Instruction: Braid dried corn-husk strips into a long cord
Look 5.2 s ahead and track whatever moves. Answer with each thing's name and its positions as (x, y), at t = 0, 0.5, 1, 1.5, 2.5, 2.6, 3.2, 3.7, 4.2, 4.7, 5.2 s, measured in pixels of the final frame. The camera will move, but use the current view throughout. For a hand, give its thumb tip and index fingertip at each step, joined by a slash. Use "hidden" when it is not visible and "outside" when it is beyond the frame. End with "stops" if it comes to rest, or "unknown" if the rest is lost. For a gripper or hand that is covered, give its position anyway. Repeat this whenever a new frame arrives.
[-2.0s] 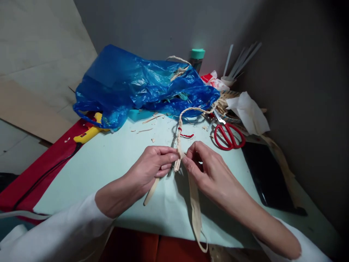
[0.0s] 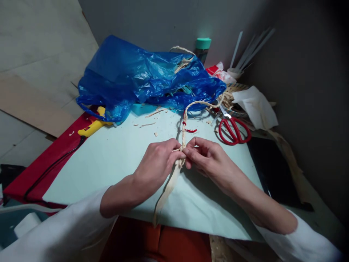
left hand: (182, 151)/(181, 158) (184, 171)/(188, 171) (188, 150)/(185, 155) (182, 154)/(178, 164) (184, 153)/(181, 162) (183, 152)/(182, 161) (181, 152)/(176, 166) (183, 163)/(182, 171) (190, 149)/(189, 150) (182, 157)/(181, 161) (183, 156)/(184, 161)
right hand: (183, 149)/(188, 156) (185, 149)/(187, 156) (185, 148)/(188, 151) (186, 157)/(188, 160) (184, 171)/(183, 175) (185, 163)/(185, 163) (184, 151)/(186, 166) (185, 151)/(194, 169) (188, 149)/(184, 162) (187, 159)/(185, 167) (185, 177)/(176, 175)

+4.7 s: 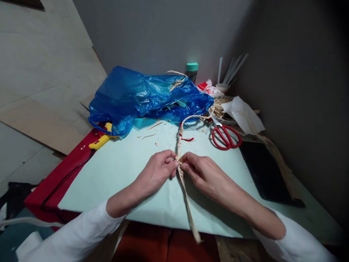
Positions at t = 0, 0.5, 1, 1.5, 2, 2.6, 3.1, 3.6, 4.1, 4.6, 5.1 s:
braided corn-husk cord: (179, 142) (180, 142) (178, 142) (178, 144) (177, 145) (180, 149) (179, 148) (178, 152) (178, 151) stops
left hand: (180, 162)/(179, 166) (180, 161)/(182, 166) (181, 162)/(180, 159) (173, 163)/(173, 169) (180, 181)/(185, 184) (185, 168)/(183, 167) (178, 172)/(179, 171) (181, 171)/(178, 168) (171, 168)/(170, 172) (178, 164)/(178, 174) (183, 172)/(179, 169)
right hand: (184, 164)/(184, 171) (183, 180)/(176, 179) (181, 156)/(184, 171) (179, 160)/(180, 174) (178, 160)/(176, 171) (184, 169)/(182, 171) (182, 174)/(180, 174) (188, 165)/(185, 167) (178, 166)/(185, 182) (180, 170)/(181, 179) (176, 173)/(177, 178)

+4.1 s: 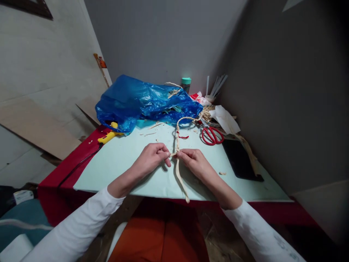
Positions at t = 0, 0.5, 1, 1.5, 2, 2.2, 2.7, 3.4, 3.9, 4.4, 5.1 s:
braided corn-husk cord: (177, 141) (180, 139) (178, 139) (179, 143) (181, 142) (181, 139) (176, 137) (178, 137) (177, 133) (186, 132) (177, 136)
red twist tie: (182, 138) (182, 138) (182, 138) (182, 138) (182, 138) (182, 138) (182, 138) (180, 127) (181, 127) (185, 125) (178, 125)
left hand: (172, 153)/(171, 157) (177, 148)/(177, 157) (181, 156)/(178, 155) (179, 156)/(173, 157) (184, 155)/(177, 159) (185, 154)/(178, 157) (178, 152)/(172, 156) (179, 151)/(174, 155) (177, 147)/(174, 150) (189, 147)/(180, 149) (179, 127)/(177, 128)
right hand: (177, 152)/(182, 165) (179, 153)/(179, 161) (176, 155)/(176, 161) (182, 156)/(183, 162) (183, 160)/(187, 166) (184, 159)/(188, 165) (187, 130)/(186, 135) (180, 126)/(182, 131) (183, 122)/(183, 124) (187, 120)/(186, 121) (180, 126)/(181, 127)

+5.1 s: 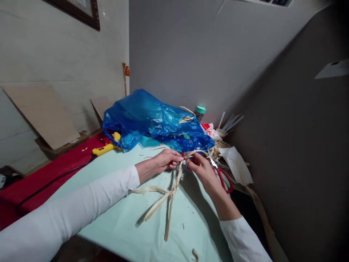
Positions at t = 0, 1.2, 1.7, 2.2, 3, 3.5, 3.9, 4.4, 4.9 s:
red twist tie: (183, 156) (184, 161) (183, 161) (182, 155) (187, 151) (187, 155) (183, 156) (193, 156) (195, 157)
right hand: (186, 161)/(186, 161) (188, 160)/(186, 163) (186, 161)/(188, 164) (191, 152)/(189, 149) (186, 160)/(184, 158) (187, 159)/(185, 161) (183, 163)/(185, 168) (190, 163)/(192, 165) (191, 164)/(190, 165)

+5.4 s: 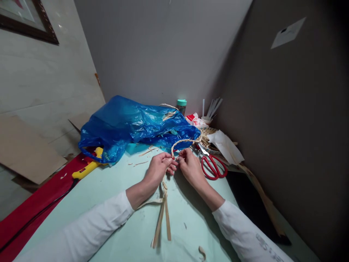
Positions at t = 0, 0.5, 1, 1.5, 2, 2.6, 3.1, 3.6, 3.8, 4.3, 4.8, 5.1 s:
braided corn-husk cord: (171, 160) (171, 164) (172, 161) (170, 168) (176, 162) (182, 154) (175, 149) (175, 158) (172, 159) (170, 149) (169, 146) (170, 145)
red twist tie: (177, 155) (173, 154) (178, 147) (186, 143) (192, 141) (200, 140) (180, 143) (167, 142) (163, 135) (164, 140) (156, 145) (155, 146)
left hand: (175, 160)/(175, 161) (173, 164)/(175, 164) (175, 160)/(183, 158) (177, 160)/(175, 165) (184, 158)/(182, 164) (185, 165)/(185, 170) (175, 161)/(176, 158) (174, 160)/(173, 165) (173, 155)/(175, 160) (170, 152)/(172, 157) (173, 158)/(170, 156) (173, 154)/(170, 154)
right hand: (180, 158)/(178, 156) (173, 157)/(176, 161) (174, 162)/(171, 156) (178, 150)/(175, 154) (180, 148)/(177, 154) (190, 142)/(188, 149) (177, 150)/(178, 162) (164, 145)/(166, 154) (162, 139)/(158, 137) (171, 152)/(172, 152) (170, 155)/(175, 151) (168, 156)/(173, 151)

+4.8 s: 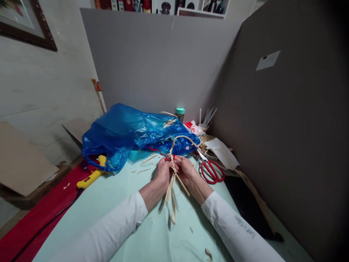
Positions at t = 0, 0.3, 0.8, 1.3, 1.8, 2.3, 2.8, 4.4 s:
braided corn-husk cord: (171, 154) (172, 153) (173, 153) (174, 153) (174, 157) (170, 158) (176, 156) (173, 163)
red twist tie: (159, 152) (158, 153) (155, 155) (159, 156) (176, 164) (180, 155) (185, 156) (170, 149)
right hand: (172, 162)/(177, 158) (171, 163)/(175, 159) (171, 162)/(173, 157) (175, 164)/(174, 154) (181, 166)/(178, 165) (179, 160)/(174, 163) (181, 155)/(179, 166) (169, 150)/(168, 151)

